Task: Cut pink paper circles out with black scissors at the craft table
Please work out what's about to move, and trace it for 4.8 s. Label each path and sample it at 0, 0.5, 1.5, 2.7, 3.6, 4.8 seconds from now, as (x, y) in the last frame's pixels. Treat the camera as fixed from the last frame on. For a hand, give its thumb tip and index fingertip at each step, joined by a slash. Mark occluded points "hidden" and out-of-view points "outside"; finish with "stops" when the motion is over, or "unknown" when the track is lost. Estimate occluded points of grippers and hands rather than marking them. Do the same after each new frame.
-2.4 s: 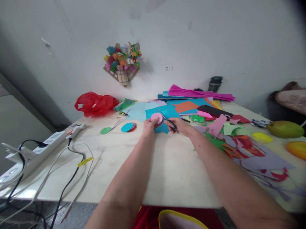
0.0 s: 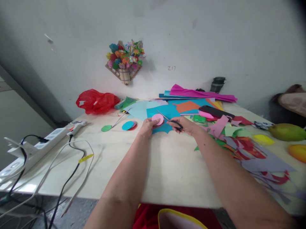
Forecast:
pink paper circle: (158, 120) (157, 120) (157, 121) (161, 124) (164, 126) (158, 118)
black scissors: (174, 123) (174, 124) hidden (172, 128) (171, 131) (170, 129)
left hand: (161, 119)/(160, 119) (161, 120)/(160, 120) (160, 123)/(160, 123) (164, 125)/(165, 125) unknown

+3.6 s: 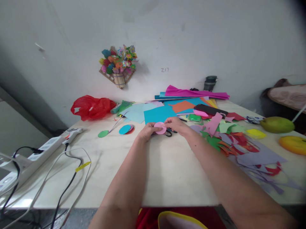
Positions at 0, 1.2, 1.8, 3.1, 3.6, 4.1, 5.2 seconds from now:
pink paper circle: (160, 128) (154, 120) stops
black scissors: (168, 132) (167, 130) (169, 123) stops
right hand: (162, 125)/(165, 126) (170, 131)/(170, 129) (170, 126)/(170, 124) (164, 124)/(168, 129) stops

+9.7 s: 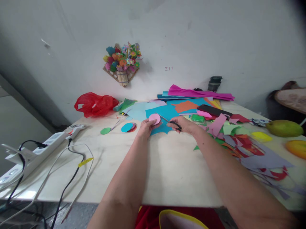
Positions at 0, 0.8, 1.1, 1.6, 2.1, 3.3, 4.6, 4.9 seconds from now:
pink paper circle: (154, 119) (155, 117) (156, 117) (162, 119) (163, 119) (171, 115) (165, 115) (163, 117)
black scissors: (171, 123) (170, 124) (169, 128) (169, 130) stops
blue paper sheet with cut edge: (163, 115) (163, 115) (163, 115) (163, 115) (163, 115) (161, 116) (157, 113) (155, 112)
blue paper circle: hidden hidden hidden hidden (132, 119) (127, 128) stops
left hand: (157, 120)/(157, 119) (158, 119)/(157, 119) (159, 118)/(157, 120) (163, 118)/(157, 125) (131, 117)/(131, 119) (152, 122)/(149, 124) (159, 118)/(158, 120) (159, 121)/(161, 119)
right hand: (166, 126)/(171, 127) (168, 128)/(173, 127) (169, 130)/(170, 128) (165, 119)/(167, 122) (166, 119)/(168, 123) (174, 116)/(175, 118) (167, 114)/(169, 119) (165, 116)/(169, 120)

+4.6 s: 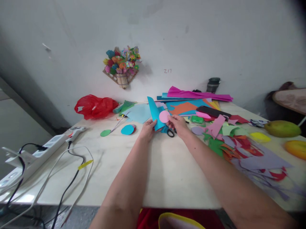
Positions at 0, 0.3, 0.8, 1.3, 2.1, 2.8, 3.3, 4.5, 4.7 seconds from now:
pink paper circle: (165, 116) (163, 119) (161, 123) (161, 124) (149, 115) (152, 119) (157, 119) (169, 125) (165, 124)
black scissors: (170, 132) (170, 132) (170, 132) (170, 132) hidden hidden (178, 129) hidden hidden
blue paper sheet with cut edge: (157, 115) (155, 114) (156, 113) (160, 111) (161, 114) (158, 108) (174, 95) (163, 112) (160, 112)
left hand: (158, 120)/(158, 122) (159, 123)/(160, 121) (158, 124)/(161, 120) (161, 123)/(162, 125) (148, 114)/(150, 116) (151, 118)/(152, 118) (157, 119)/(157, 119) (169, 124)/(162, 125) (166, 122)/(161, 127)
right hand: (167, 116)/(169, 120) (165, 118)/(168, 122) (164, 122)/(166, 126) (163, 123)/(165, 126) (176, 127)/(175, 124) (172, 120)/(168, 119) (180, 121)/(180, 113) (172, 114)/(175, 114) (173, 115)/(175, 117)

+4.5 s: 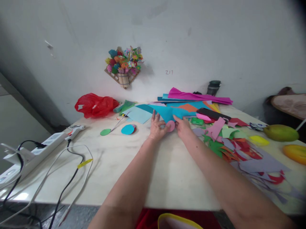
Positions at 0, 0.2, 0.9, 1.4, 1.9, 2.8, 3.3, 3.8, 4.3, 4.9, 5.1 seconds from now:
pink paper circle: (170, 126) (165, 124) stops
left hand: (170, 125)/(163, 125) (167, 123)/(162, 127) (166, 122)/(163, 125) (160, 118)/(157, 124) (161, 119)/(161, 122) (163, 121)/(161, 123) stops
right hand: (173, 115)/(176, 115) (174, 116)/(176, 118) (166, 121)/(170, 124) (165, 122)/(171, 126) stops

